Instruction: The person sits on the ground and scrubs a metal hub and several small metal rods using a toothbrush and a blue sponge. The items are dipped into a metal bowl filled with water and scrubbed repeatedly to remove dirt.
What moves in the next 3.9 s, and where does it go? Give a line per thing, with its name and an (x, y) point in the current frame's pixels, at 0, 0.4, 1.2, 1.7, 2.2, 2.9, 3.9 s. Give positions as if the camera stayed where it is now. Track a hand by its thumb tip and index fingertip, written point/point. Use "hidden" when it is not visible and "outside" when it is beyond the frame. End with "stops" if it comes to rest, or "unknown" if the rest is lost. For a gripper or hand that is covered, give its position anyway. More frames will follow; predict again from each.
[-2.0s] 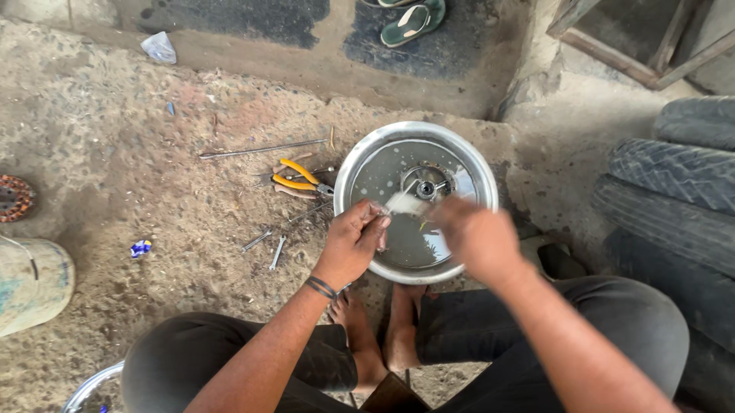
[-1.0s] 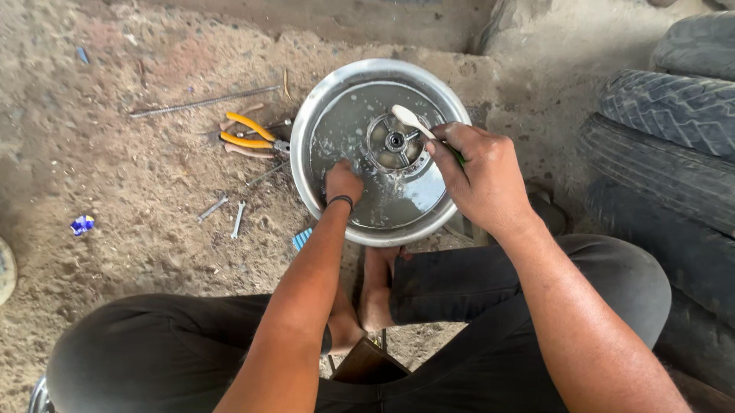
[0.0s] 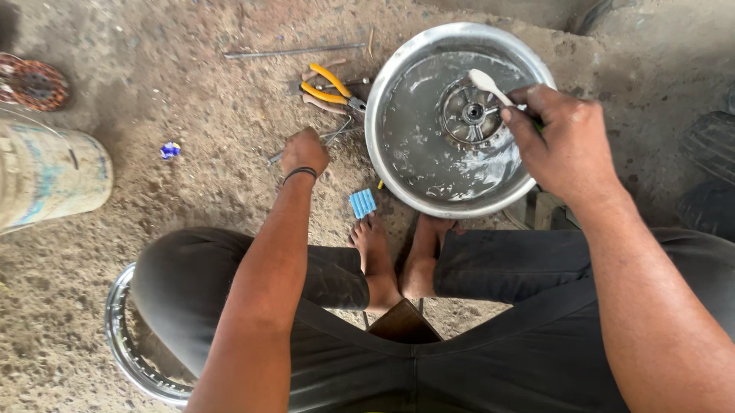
green and white toothbrush: (505, 100) (381, 215) (383, 199) (402, 158) (372, 182) (406, 188) (494, 100)
blue sponge block: (363, 203) (363, 203) (357, 179) (353, 164) (356, 155) (347, 174) (347, 174)
left hand: (327, 148)/(319, 141) (350, 171)/(354, 169) (367, 175)/(357, 168) (343, 160)/(357, 145) (349, 156)/(362, 143) (364, 142)/(369, 136) (431, 170)/(427, 170)
right hand: (508, 112)/(515, 100) (399, 224)/(393, 204) (391, 202)/(395, 189) (403, 172)/(409, 160) (371, 191)/(380, 180) (424, 202)/(420, 188) (499, 120)/(513, 109)

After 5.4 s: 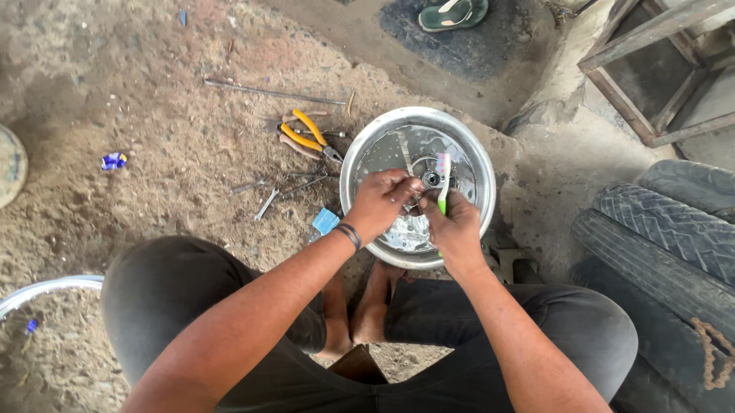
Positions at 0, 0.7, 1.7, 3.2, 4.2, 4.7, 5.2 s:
green and white toothbrush: (443, 189) (453, 176) (429, 188) (427, 193) (424, 198) stops
thin metal spoke: (408, 166) (420, 178) (402, 176) (416, 171) (420, 172) (418, 172) (413, 170)
left hand: (415, 181)/(417, 190) (410, 184)/(412, 198) (403, 185)/(396, 189) (404, 186)/(401, 195) (408, 187)/(401, 189) (407, 188)/(403, 195) (408, 193)/(399, 198)
right hand: (428, 200)/(428, 202) (451, 197)/(449, 195) (445, 195)/(445, 195) (444, 199)/(447, 195) (443, 202)/(445, 202) stops

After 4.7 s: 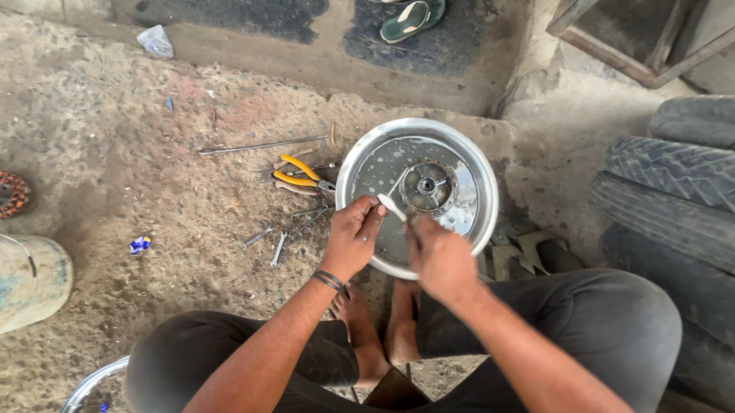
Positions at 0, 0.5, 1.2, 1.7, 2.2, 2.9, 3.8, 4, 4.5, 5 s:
green and white toothbrush: (402, 216) (399, 215) (435, 192) (424, 195) (425, 199) (427, 191) (402, 217) (400, 219) (441, 195) (425, 195)
thin metal spoke: (392, 190) (387, 190) (388, 194) (387, 198) (385, 203) (391, 195) (398, 204) (407, 190) (410, 205) (394, 210)
left hand: (385, 209)/(383, 216) (387, 213)/(381, 220) (384, 213)/(386, 224) (381, 213)/(379, 215) (379, 213)/(377, 211) (381, 206)/(381, 222) (396, 217)/(395, 211) (393, 217)/(403, 215) (406, 229)/(417, 215) (386, 234)/(387, 230)
right hand: (420, 217)/(426, 219) (420, 218)/(421, 216) (432, 214)/(435, 214) (421, 221)/(425, 215) (420, 224)/(426, 221) (428, 217)/(425, 213) (395, 239)/(400, 245) (389, 241)/(393, 246) (448, 220)/(444, 210) (429, 214)/(435, 213)

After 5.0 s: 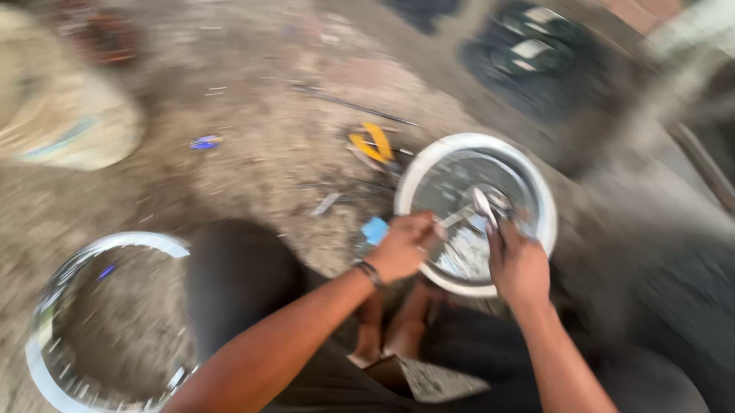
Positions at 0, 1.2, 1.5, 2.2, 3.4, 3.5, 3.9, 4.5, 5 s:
green and white toothbrush: (490, 218) (452, 232) (455, 229) (486, 214) (443, 231) (477, 220) (453, 230) (468, 224) (463, 224)
left hand: (437, 236)/(437, 233) (438, 215)/(435, 214) (440, 216)/(439, 229) (444, 221)/(440, 235) (431, 219)/(429, 223) (430, 214)/(429, 219) (432, 210)/(428, 215) (432, 217)/(428, 218) (432, 217)/(430, 217)
right hand: (487, 237)/(491, 239) (470, 249)/(469, 246) (471, 241)/(473, 245) (468, 241)/(473, 242) (467, 252)/(466, 238) (474, 245)/(474, 234) (468, 249)/(470, 242) (474, 239)/(477, 230) (472, 240)/(475, 229)

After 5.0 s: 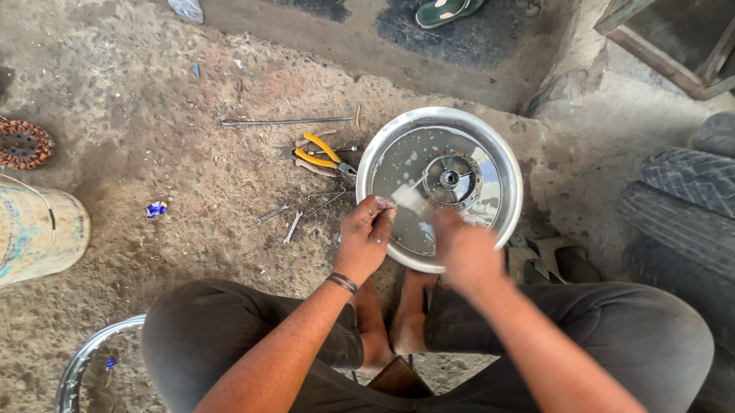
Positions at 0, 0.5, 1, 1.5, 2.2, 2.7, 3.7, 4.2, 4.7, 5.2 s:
green and white toothbrush: (425, 209) (424, 213) (426, 212) (414, 218) (449, 195) (453, 191) (420, 211) (436, 209) (421, 217) (429, 216)
thin metal spoke: (403, 197) (404, 199) (405, 202) (410, 195) (415, 212) (414, 204) (414, 188) (402, 211) (407, 187) (408, 202)
left hand: (392, 212)/(390, 213) (391, 212)/(390, 214) (398, 213)/(402, 223) (399, 214)/(399, 221) (407, 226)/(409, 239) (396, 216)/(401, 232) (391, 211)/(390, 204) (391, 203)/(391, 204) (398, 215)/(401, 226) (394, 217)/(391, 219)
right hand: (438, 222)/(439, 209) (439, 221)/(439, 210) (441, 218)/(443, 210) (441, 224)/(439, 218) (447, 228)/(446, 216) (451, 219)/(449, 214) (446, 217)/(443, 212) (423, 228)/(428, 224) (437, 221)/(436, 211) (436, 226)/(436, 224)

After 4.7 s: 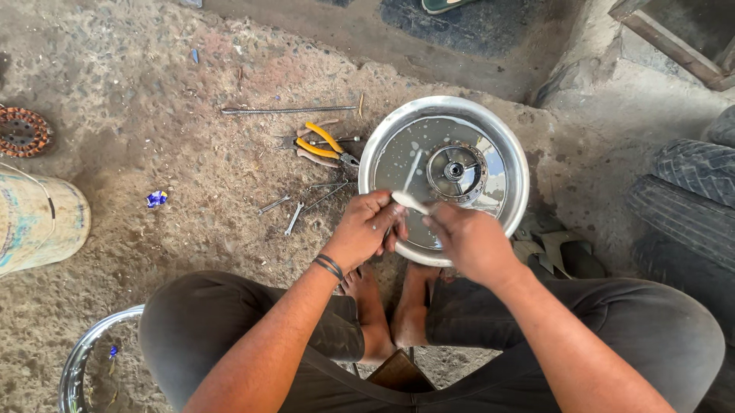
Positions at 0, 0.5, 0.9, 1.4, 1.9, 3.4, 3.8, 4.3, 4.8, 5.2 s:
green and white toothbrush: (423, 209) (431, 208) (463, 173) (482, 173) (481, 181) (448, 188) (450, 183) (464, 188) (483, 180) (488, 181)
thin metal spoke: (409, 179) (410, 194) (395, 189) (401, 205) (337, 188) hidden hidden hidden hidden hidden
bunch of metal spokes: hidden hidden hidden hidden hidden hidden (406, 172) (416, 168) (445, 169) (439, 174)
left hand: (399, 207)/(402, 218) (396, 209)/(392, 211) (396, 205)/(397, 206) (398, 196)/(401, 197) (318, 201)/(315, 195) (360, 164)/(356, 162) (410, 179)/(412, 173) (419, 157)/(420, 153) (452, 167)/(453, 160) (443, 164)/(446, 157)
right hand: (439, 213)/(438, 204) (438, 218)/(438, 217) (461, 187)/(473, 197) (481, 183)/(488, 191) (477, 189)/(484, 198) (445, 197)/(455, 198) (447, 193)/(458, 195) (452, 195)/(453, 212) (474, 174)/(461, 182) (477, 175)/(469, 187)

